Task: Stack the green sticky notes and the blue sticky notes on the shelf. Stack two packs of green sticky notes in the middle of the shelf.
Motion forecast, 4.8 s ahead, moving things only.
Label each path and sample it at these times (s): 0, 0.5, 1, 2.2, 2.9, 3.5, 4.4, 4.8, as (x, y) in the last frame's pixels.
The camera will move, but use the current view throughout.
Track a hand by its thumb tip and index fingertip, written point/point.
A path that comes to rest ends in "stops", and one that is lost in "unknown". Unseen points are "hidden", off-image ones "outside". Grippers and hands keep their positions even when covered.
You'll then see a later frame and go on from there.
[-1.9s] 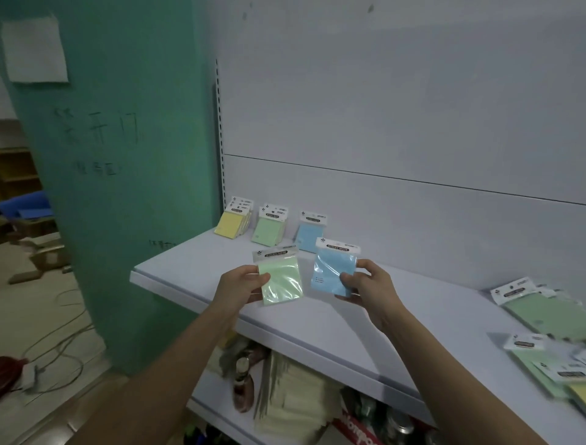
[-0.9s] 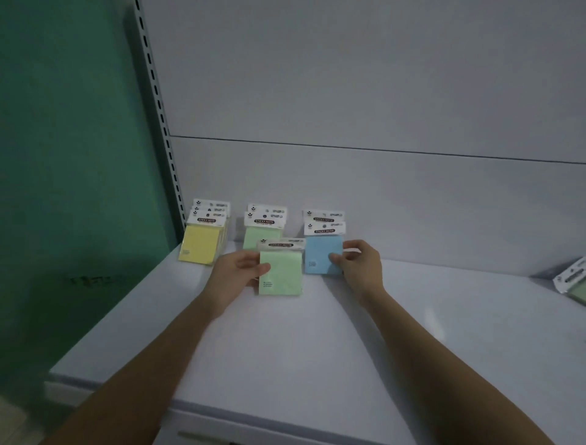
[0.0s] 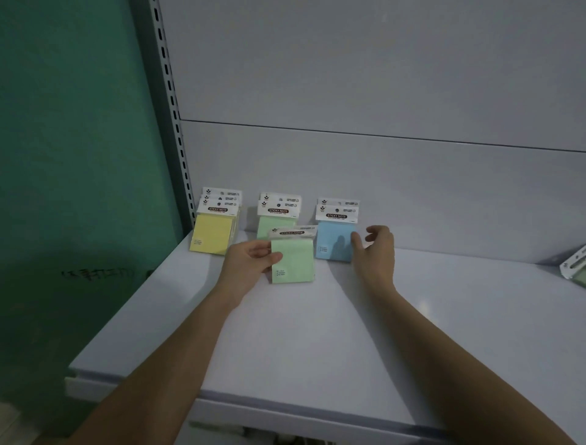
green sticky note pack: (293, 256) (274, 243) (276, 238) (266, 237) stops
left hand: (280, 257)/(278, 246) (261, 246)/(255, 236) (261, 236)/(256, 228) (460, 332)/(418, 298) outside outside/(574, 278) outside outside
right hand: (357, 233)/(367, 230) (286, 288)/(295, 276) (282, 290)/(290, 269) (495, 340)/(476, 314) outside outside outside outside

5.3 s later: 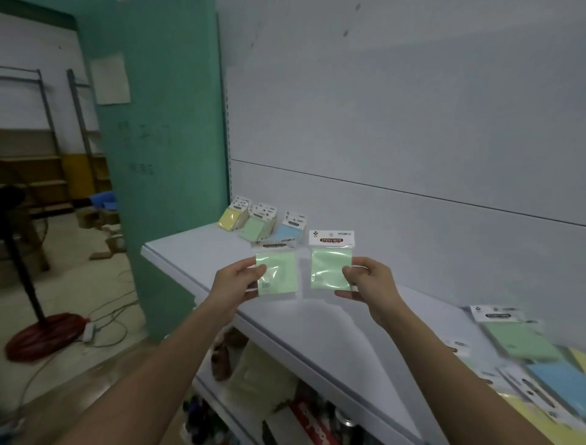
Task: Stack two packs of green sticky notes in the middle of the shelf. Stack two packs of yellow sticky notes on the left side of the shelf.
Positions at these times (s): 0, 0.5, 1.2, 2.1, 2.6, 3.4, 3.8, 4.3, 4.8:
green sticky note pack: (277, 269) (189, 255) (213, 228) (229, 227) (249, 234) stops
green sticky note pack: (331, 261) (236, 246) (248, 230) (247, 228) hidden hidden hidden hidden hidden
left hand: (265, 268)/(264, 260) (175, 254)/(177, 249) (202, 226)/(206, 224) (217, 222)/(221, 218) (235, 228)/(239, 224) (232, 223)/(234, 220) (227, 237)/(239, 235) (233, 291)/(253, 283) (328, 349)/(342, 334)
right hand: (346, 272)/(343, 266) (247, 253)/(252, 249) (256, 237)/(255, 235) (251, 228)/(258, 230) (242, 247)/(252, 248) (243, 247)/(251, 251) (233, 245)/(249, 247) (250, 308)/(278, 307) (364, 399)/(393, 391)

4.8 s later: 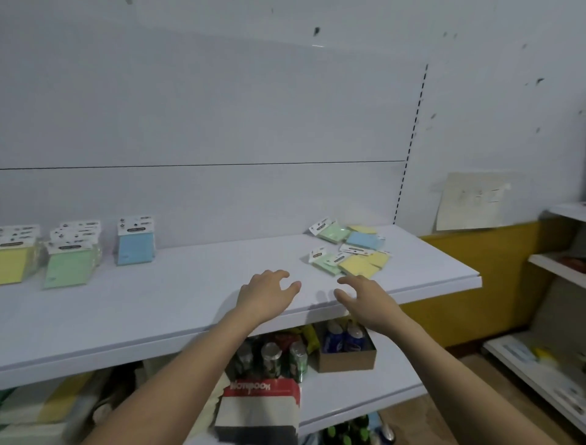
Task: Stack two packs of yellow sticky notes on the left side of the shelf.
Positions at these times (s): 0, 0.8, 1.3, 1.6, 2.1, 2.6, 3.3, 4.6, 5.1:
yellow sticky note pack: (356, 266) (361, 265) (375, 257) (379, 260) (331, 265) (173, 323) (24, 294) outside hidden
yellow sticky note pack: (376, 260) (378, 257) (398, 257) (406, 262) (367, 250) (223, 280) (94, 258) (4, 262) outside
left hand: (299, 281)/(289, 273) (356, 264)/(345, 253) (367, 261)/(354, 234) (373, 264)/(359, 255) (320, 265)/(312, 259) (157, 330)/(146, 319) (8, 302)/(1, 290) outside outside
right hand: (335, 289)/(337, 278) (371, 255)/(383, 253) (398, 259)/(398, 241) (411, 261)/(410, 257) (372, 251)/(375, 244) (239, 276)/(235, 269) (107, 256)/(109, 249) (15, 263)/(20, 256) (5, 270)/(21, 262)

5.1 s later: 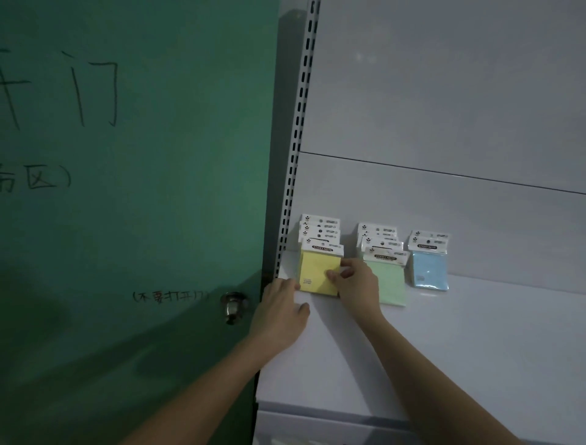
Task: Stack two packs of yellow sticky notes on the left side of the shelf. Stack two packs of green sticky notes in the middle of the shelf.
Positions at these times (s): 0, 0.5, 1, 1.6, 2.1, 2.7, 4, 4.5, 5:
green sticky note pack: outside outside outside outside outside outside outside (449, 339) (357, 296)
green sticky note pack: outside outside outside outside outside outside outside (492, 315) (400, 290)
left hand: (304, 298)/(299, 284) (303, 298)/(293, 285) (477, 344)/(432, 311) outside outside outside outside (459, 347)/(427, 335) (356, 299)/(347, 289)
right hand: (331, 270)/(338, 263) (335, 270)/(344, 265) (513, 343)/(489, 329) outside outside outside outside (506, 324)/(506, 321) (407, 296)/(413, 293)

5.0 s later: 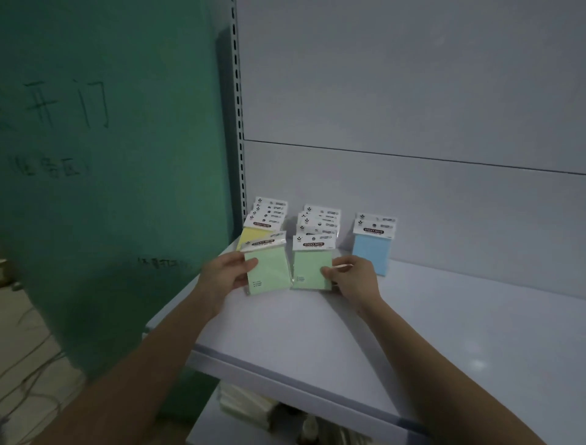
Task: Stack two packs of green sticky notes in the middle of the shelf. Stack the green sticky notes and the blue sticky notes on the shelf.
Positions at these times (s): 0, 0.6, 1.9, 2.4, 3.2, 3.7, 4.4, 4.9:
green sticky note pack: (267, 264) (271, 274) (308, 268) stops
green sticky note pack: (312, 263) (301, 260) (304, 238) (304, 238) hidden hidden hidden hidden
left hand: (256, 264)/(255, 256) (253, 269)/(252, 261) (296, 257)/(284, 245) (358, 304)/(350, 281) outside outside outside outside
right hand: (321, 270)/(330, 268) (316, 264)/(322, 268) (341, 293)/(341, 291) (389, 316)/(395, 304) outside outside outside outside

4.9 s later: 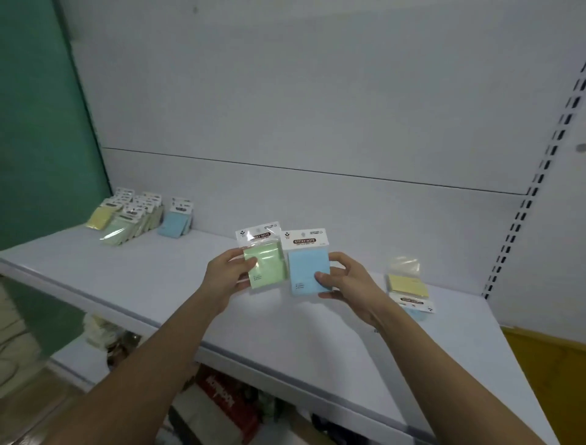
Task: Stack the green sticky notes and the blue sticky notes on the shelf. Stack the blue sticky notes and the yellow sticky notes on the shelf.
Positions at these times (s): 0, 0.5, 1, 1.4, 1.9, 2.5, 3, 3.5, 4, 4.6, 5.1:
green sticky note pack: (264, 258) (113, 267) (88, 241) (101, 216) (99, 214) (96, 231) (101, 230) (102, 228) (102, 228) hidden hidden
blue sticky note pack: (308, 263) (169, 248) (146, 230) (161, 221) (163, 222) (161, 223) (161, 223) (161, 223) (161, 223) hidden hidden
blue sticky note pack: (415, 313) (415, 313) (415, 313) (415, 313) (415, 313) (415, 313) (415, 313) (415, 313) (415, 313) (415, 313) (390, 321)
left hand: (255, 262)/(254, 252) (99, 270)/(106, 260) (80, 243)/(83, 235) (95, 217)/(97, 210) (97, 214)/(95, 205) (89, 230)/(95, 225) (98, 228)/(95, 225) (85, 221)/(96, 218) (164, 279)/(186, 269) (339, 279)/(344, 272) (380, 302)/(377, 294)
right hand: (316, 276)/(318, 265) (179, 258)/(182, 251) (151, 238)/(155, 235) (166, 225)/(170, 224) (166, 227)/(177, 224) (121, 246)/(127, 250) (106, 248)/(123, 245) (105, 250)/(129, 244) (187, 296)/(217, 289) (372, 287)/(390, 290) (400, 276)/(413, 285)

